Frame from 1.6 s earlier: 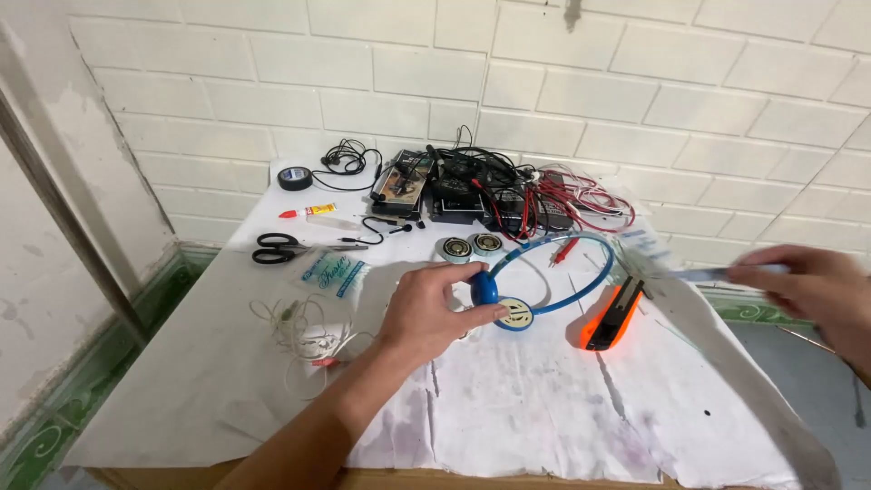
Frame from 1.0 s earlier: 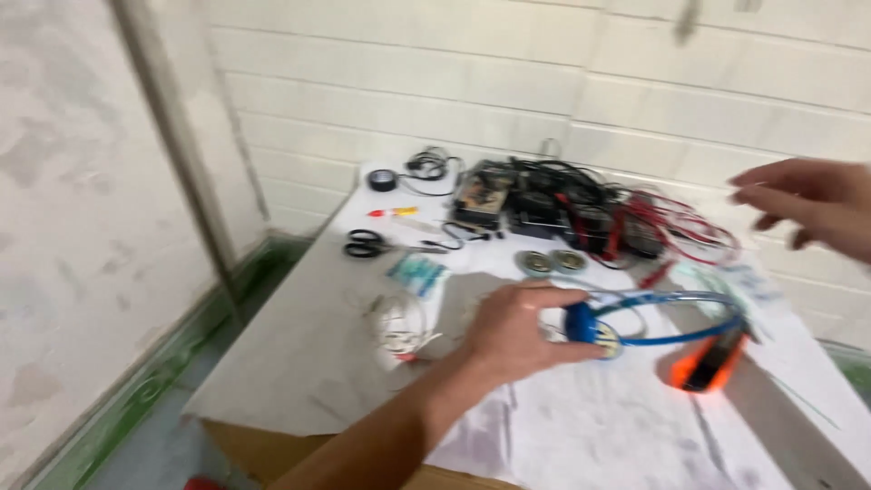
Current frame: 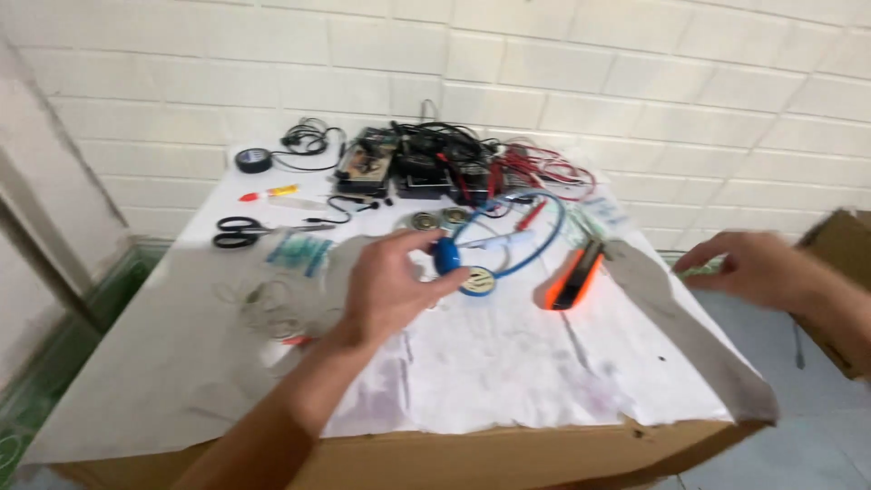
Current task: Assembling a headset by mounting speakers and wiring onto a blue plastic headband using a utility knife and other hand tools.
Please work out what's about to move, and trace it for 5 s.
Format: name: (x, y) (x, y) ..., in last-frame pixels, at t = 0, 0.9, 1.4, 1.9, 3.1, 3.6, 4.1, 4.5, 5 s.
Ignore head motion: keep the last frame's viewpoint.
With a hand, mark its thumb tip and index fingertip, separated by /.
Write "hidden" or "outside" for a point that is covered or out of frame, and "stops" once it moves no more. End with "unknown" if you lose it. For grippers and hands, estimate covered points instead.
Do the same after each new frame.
thin pale green plastic pick: (694, 272) (658, 270) (476, 240) (483, 253) (482, 267) (491, 259) (488, 258) (494, 256) (503, 244)
right hand: (688, 287)/(682, 274) (653, 266)/(651, 273) (479, 261)/(480, 250) (483, 261)/(485, 253) (489, 273)/(480, 268) (493, 257)/(486, 255) (490, 262)/(482, 255) (497, 254)/(488, 248) (506, 249)/(495, 246)

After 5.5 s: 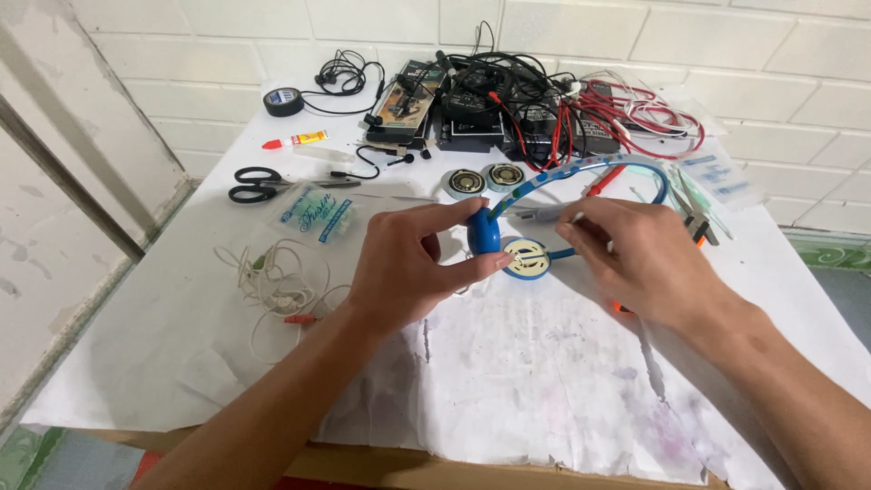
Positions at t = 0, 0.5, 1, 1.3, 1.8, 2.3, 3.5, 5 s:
blue plastic headset frame: (559, 212) (560, 211) (558, 212) (559, 213) (564, 215) (565, 212) (561, 194) (559, 199)
thin pale green plastic pick: (572, 220) (562, 221) (559, 218) (565, 224) (554, 228) (558, 225) (623, 203) (582, 220)
left hand: (496, 260)/(481, 203) (499, 260)/(483, 203) (500, 262)/(485, 203) (500, 263)/(486, 204) (501, 265)/(486, 205) (500, 262)/(483, 206) (508, 250)/(475, 193) (527, 237)/(505, 172)
right hand: (571, 233)/(557, 234) (562, 229)/(546, 228) (554, 224)/(548, 219) (566, 236)/(552, 236) (548, 241)/(537, 239) (552, 237)/(540, 241) (636, 223)/(627, 208) (607, 244)/(597, 232)

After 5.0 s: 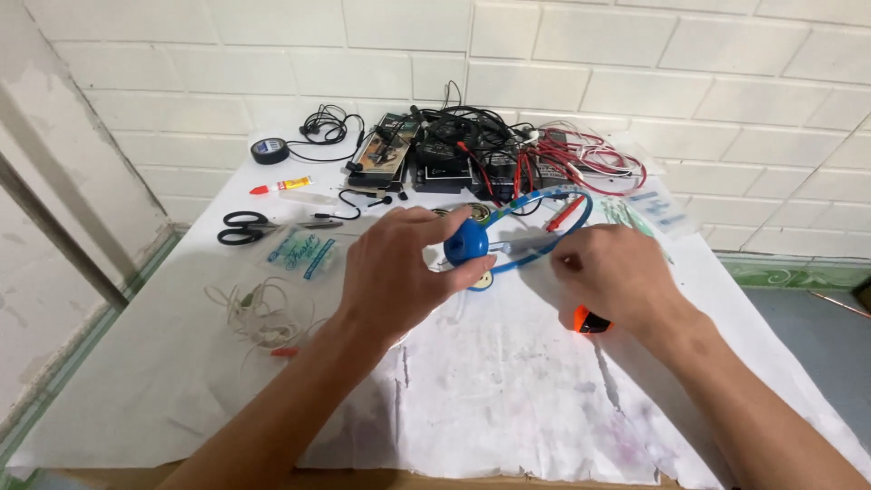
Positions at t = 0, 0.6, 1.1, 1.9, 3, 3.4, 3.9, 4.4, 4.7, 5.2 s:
blue plastic headset frame: (517, 234) (503, 220) (515, 224) stops
thin pale green plastic pick: (544, 250) (535, 248) (527, 246) (528, 253) (524, 256) (523, 257) (532, 249) (534, 251) (530, 253) (537, 247)
left hand: (491, 267)/(471, 212) (504, 213)/(474, 199) (510, 244)/(481, 214) (497, 265)/(477, 206) stops
right hand: (566, 272)/(558, 262) (545, 283)/(541, 276) (557, 265)/(544, 251) (545, 272)/(543, 261) (548, 270)/(541, 259) (545, 269)/(542, 260) (552, 266)/(548, 256) (558, 266)/(552, 259) (553, 263)/(548, 259) (556, 259)/(553, 252)

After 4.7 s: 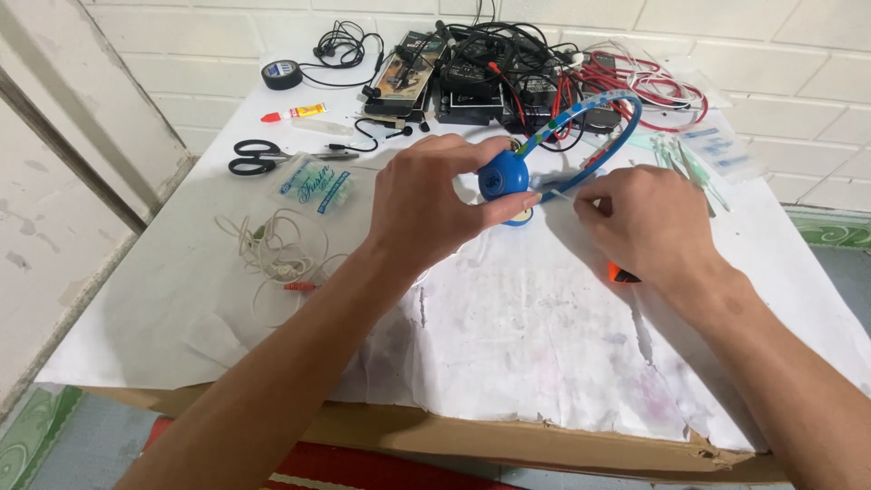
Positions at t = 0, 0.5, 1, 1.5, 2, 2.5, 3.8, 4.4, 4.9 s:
thin pale green plastic pick: (565, 196) (573, 188) (554, 207) (569, 192) (564, 209) (587, 195) (551, 187) (569, 169) (609, 118)
right hand: (591, 208)/(585, 203) (594, 203)/(591, 195) (570, 222)/(568, 208) (581, 219)/(578, 205) (584, 222)/(572, 211) (611, 214)/(601, 209) (576, 198)/(552, 203) (598, 167)/(566, 179) (637, 126)/(612, 136)

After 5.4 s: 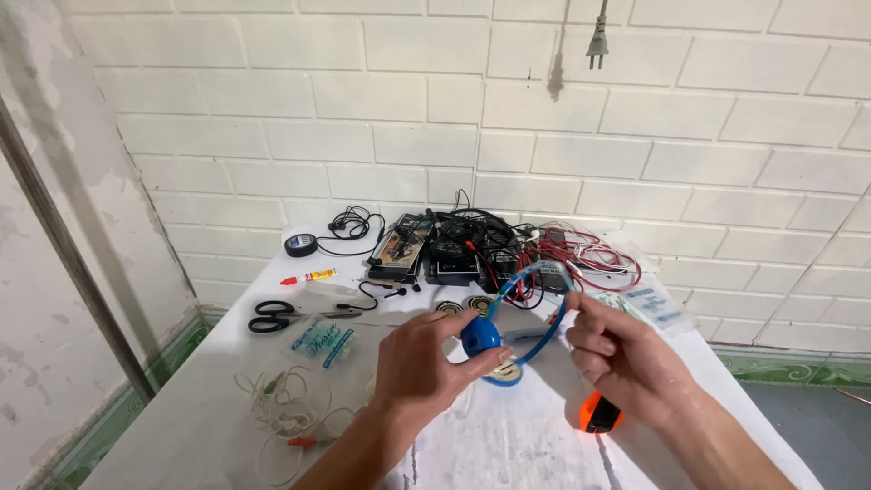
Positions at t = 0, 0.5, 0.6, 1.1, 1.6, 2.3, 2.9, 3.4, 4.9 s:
blue plastic headset frame: (514, 320) (516, 322) (517, 323) (523, 325) (529, 319) (540, 330) (529, 338) (519, 329) (511, 317)
thin pale green plastic pick: (569, 283) (578, 289) (562, 302) (562, 293) (576, 293) (574, 287) (543, 310) (543, 313) (565, 288)
left hand: (506, 354)/(476, 323) (505, 355)/(475, 339) (506, 354)/(477, 324) (507, 361)/(483, 327) (508, 366)/(483, 331) (513, 391)/(479, 363) (516, 340)/(505, 305) (483, 343)/(480, 337) (480, 350)/(469, 331)
right hand: (589, 310)/(570, 298) (603, 307)/(587, 289) (585, 317)/(569, 308) (581, 317)/(564, 294) (596, 298)/(576, 293) (590, 295)/(574, 294) (551, 316)/(535, 321) (560, 316)/(533, 319) (585, 315)/(574, 298)

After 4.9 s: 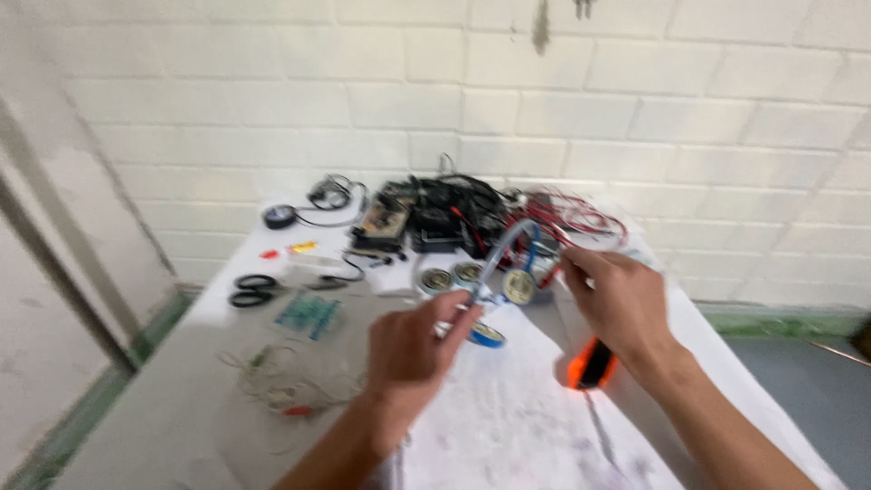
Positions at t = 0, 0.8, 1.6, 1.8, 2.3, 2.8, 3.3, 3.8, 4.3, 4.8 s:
thin pale green plastic pick: (557, 250) (541, 287) (540, 275) (539, 276) (570, 282) (548, 266) (547, 277) (545, 288) (544, 299) (539, 322)
left hand: (473, 315)/(461, 297) (479, 314)/(470, 301) stops
right hand: (577, 276)/(566, 260) (559, 295)/(548, 291) (558, 289)/(548, 278) (553, 289)/(547, 278) (590, 301)/(582, 292) (563, 279)/(562, 269) (528, 296)/(529, 289) (569, 332)/(570, 321) (557, 312)/(552, 300) (531, 327)/(542, 331)

